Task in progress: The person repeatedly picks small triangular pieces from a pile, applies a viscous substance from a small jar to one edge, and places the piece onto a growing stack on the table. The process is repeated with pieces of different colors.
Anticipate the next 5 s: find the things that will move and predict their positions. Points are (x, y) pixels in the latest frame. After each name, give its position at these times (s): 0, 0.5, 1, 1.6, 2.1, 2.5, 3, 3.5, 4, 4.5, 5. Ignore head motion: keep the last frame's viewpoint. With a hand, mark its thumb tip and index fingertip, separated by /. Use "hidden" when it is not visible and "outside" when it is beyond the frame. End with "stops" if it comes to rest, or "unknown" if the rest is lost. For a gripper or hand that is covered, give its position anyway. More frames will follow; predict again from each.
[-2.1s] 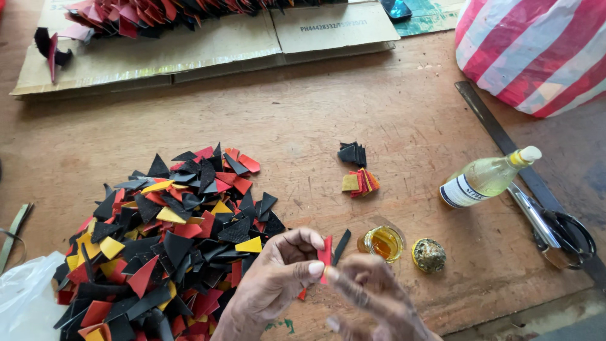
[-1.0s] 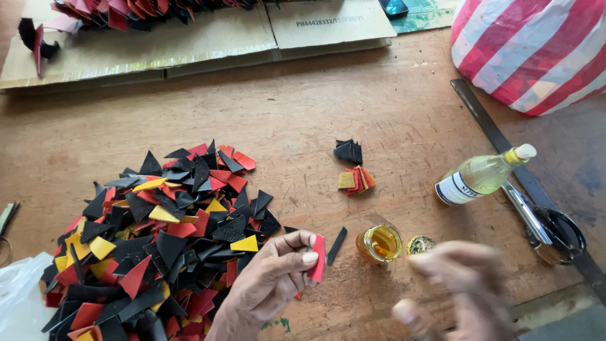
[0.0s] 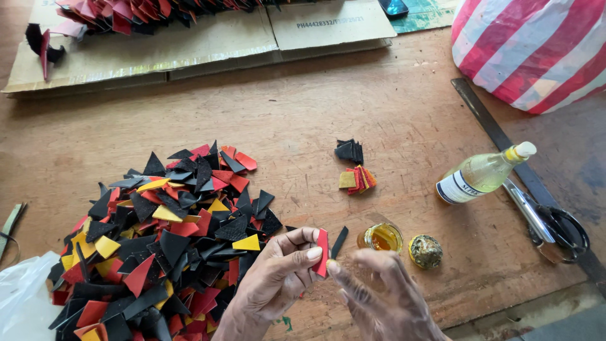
red leather piece: (321, 253) (328, 279) (350, 188) (351, 181) (350, 182) stops
small black leather triangle: (264, 201) (264, 201) (264, 201) (264, 201) (264, 201) (264, 201) (264, 201) (264, 201) (267, 200) (269, 199) (295, 206)
left hand: (315, 249)/(322, 242) (322, 274)/(330, 263) (336, 192)/(345, 194) (334, 194)/(338, 192) (339, 191)/(338, 178) (328, 197)/(323, 162) (337, 203)/(333, 155) (347, 206)/(340, 184) (310, 197)/(297, 204) (270, 205)/(266, 195) (284, 204)/(291, 195)
right hand: (343, 300)/(333, 275) (346, 278)/(340, 248) (401, 291)/(412, 264) (400, 301)/(408, 271) (392, 295)/(397, 266) (397, 297)/(404, 267) (395, 292)/(402, 261) (393, 296)/(400, 263) (403, 298)/(415, 256) (387, 291)/(387, 246) (393, 282)/(391, 245)

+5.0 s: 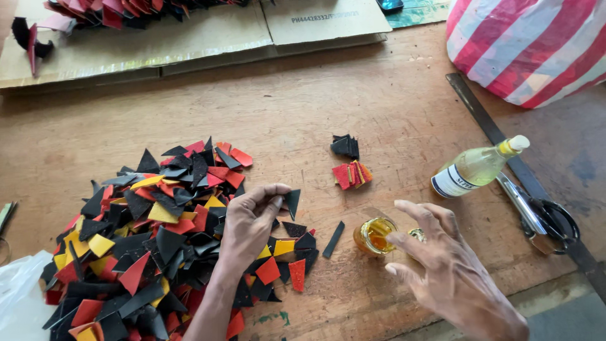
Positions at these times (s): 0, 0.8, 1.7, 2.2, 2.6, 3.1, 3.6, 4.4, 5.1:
small black leather triangle: (292, 202) (312, 252) (311, 241) (314, 244) (300, 259) (311, 253) (321, 258) stops
left hand: (280, 200)/(287, 191) (305, 257)/(308, 233) (306, 247)/(309, 226) (309, 251)/(311, 229) (301, 268)/(307, 243) (307, 259)/(311, 241) (316, 258)/(311, 235) stops
right hand: (390, 276)/(387, 240) (337, 319)/(341, 236) (324, 295)/(320, 251) (330, 289)/(321, 259) (393, 271)/(388, 229) (390, 271)/(380, 240) (359, 312)/(360, 246) (342, 304)/(335, 260) (343, 286)/(327, 261)

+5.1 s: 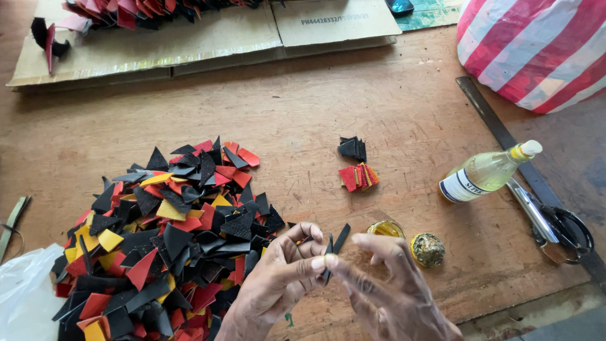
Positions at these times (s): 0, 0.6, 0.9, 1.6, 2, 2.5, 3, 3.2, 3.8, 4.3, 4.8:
small black leather triangle: (328, 260) (345, 157) (347, 148) stops
curved black leather piece: hidden hidden hidden hidden hidden (239, 231) (272, 228) (313, 234) (332, 255) (329, 254) (327, 248)
left hand: (320, 259)/(318, 238) (335, 163)/(339, 158) (335, 154)/(342, 147) (327, 158)/(334, 137) (275, 207)/(286, 195) (236, 251)/(236, 221) (273, 232)/(260, 214) (309, 240)/(305, 232) (326, 261)/(331, 243) (325, 259)/(329, 240) (323, 256)/(325, 235)
right hand: (347, 289)/(331, 263) (394, 288)/(409, 252) (403, 303)/(420, 268) (381, 289)/(424, 231) (368, 258)/(416, 199) (388, 279)/(385, 242) (401, 280)/(403, 250) (428, 275)/(459, 239) (341, 311)/(351, 234) (337, 310)/(342, 247) (347, 295)/(331, 275)

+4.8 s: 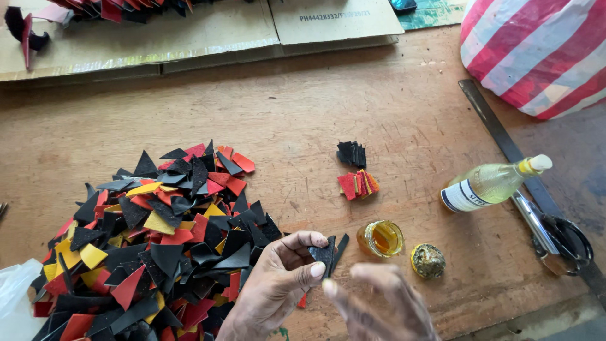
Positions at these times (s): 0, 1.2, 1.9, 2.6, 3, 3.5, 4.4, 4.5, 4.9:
curved black leather piece: (325, 257) (323, 272) (321, 268) (317, 255) (321, 262) (322, 255) (340, 155) stops
left hand: (320, 266)/(323, 243) (315, 264)/(315, 249) (315, 252)/(318, 243) (311, 243)/(312, 233) (316, 252)/(320, 241) (319, 247)/(320, 233) (324, 164)/(340, 158) (322, 165)/(340, 159) (319, 164)/(335, 149)
right hand: (344, 306)/(329, 287) (434, 283)/(468, 249) (331, 326)/(334, 251) (326, 321)/(318, 279) (338, 289)/(330, 256) (329, 312)/(319, 291) (348, 329)/(347, 301) (347, 331)/(348, 296) (377, 312)/(394, 273)

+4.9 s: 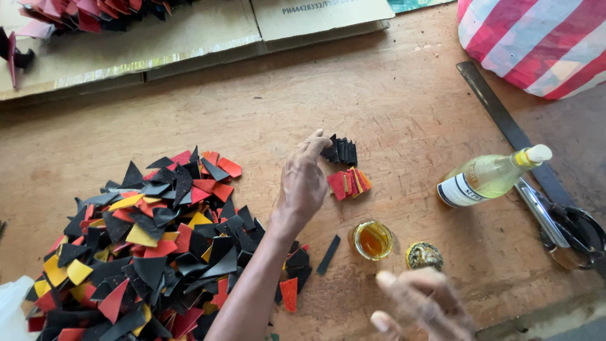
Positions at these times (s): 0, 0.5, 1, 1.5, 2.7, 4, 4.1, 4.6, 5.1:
long black leather triangle: hidden hidden hidden (268, 225) (313, 283) (300, 271) (297, 268) (291, 268) (293, 256)
small glass jar of amber glue: (371, 240) (362, 236) (352, 240) stops
narrow black leather strip: (328, 255) (300, 273) (290, 287) stops
speckled orange-red leather piece: (289, 294) (284, 325) (274, 328) stops
left hand: (313, 162)/(327, 145) (303, 280)/(306, 264) (265, 239)/(266, 210) (269, 230)/(266, 225) (310, 270)/(322, 253) (297, 261)/(306, 240) (296, 257)/(303, 238) (289, 270)/(293, 248) (291, 250)/(292, 239)
right hand: (374, 313)/(389, 274) (354, 253)/(400, 189) (375, 290)/(368, 241) (366, 270)/(360, 232) (335, 337)/(337, 256) (337, 335)/(317, 292) outside/(310, 315) (379, 281)/(371, 238) (376, 277)/(372, 240)

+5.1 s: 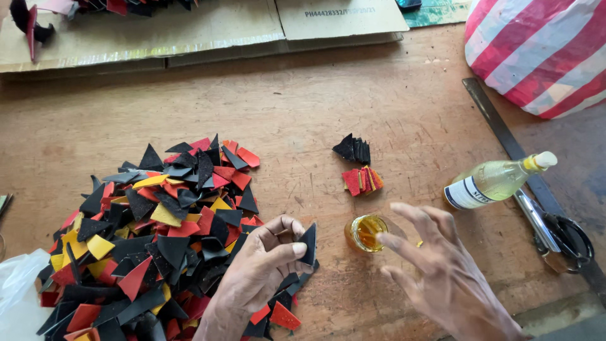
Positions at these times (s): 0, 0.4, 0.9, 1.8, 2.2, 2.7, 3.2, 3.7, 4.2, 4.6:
long black leather triangle: (308, 246) (322, 256) (326, 257) (339, 145) (339, 151) (341, 145) stops
four-sided black leather piece: (282, 222) (282, 222) (282, 222) (282, 222) (282, 222) (282, 222) (296, 225) (315, 248) (323, 257) (318, 252)
left hand: (302, 243)/(301, 233) (314, 254)/(311, 234) (318, 254)/(315, 234) (329, 153)/(337, 147) (324, 157)/(333, 151) (281, 177)/(282, 177) (290, 224)/(284, 212) (308, 246)/(313, 228) (314, 255)/(323, 236) (312, 249)/(319, 230)
right hand: (380, 274)/(377, 239) (363, 318)/(378, 247) (335, 328)/(331, 260) (343, 324)/(345, 305) (358, 324)/(358, 308) (399, 296)/(402, 250) (364, 264)/(359, 228) (395, 285)/(412, 245) (335, 312)/(333, 261) (333, 313)/(322, 285)

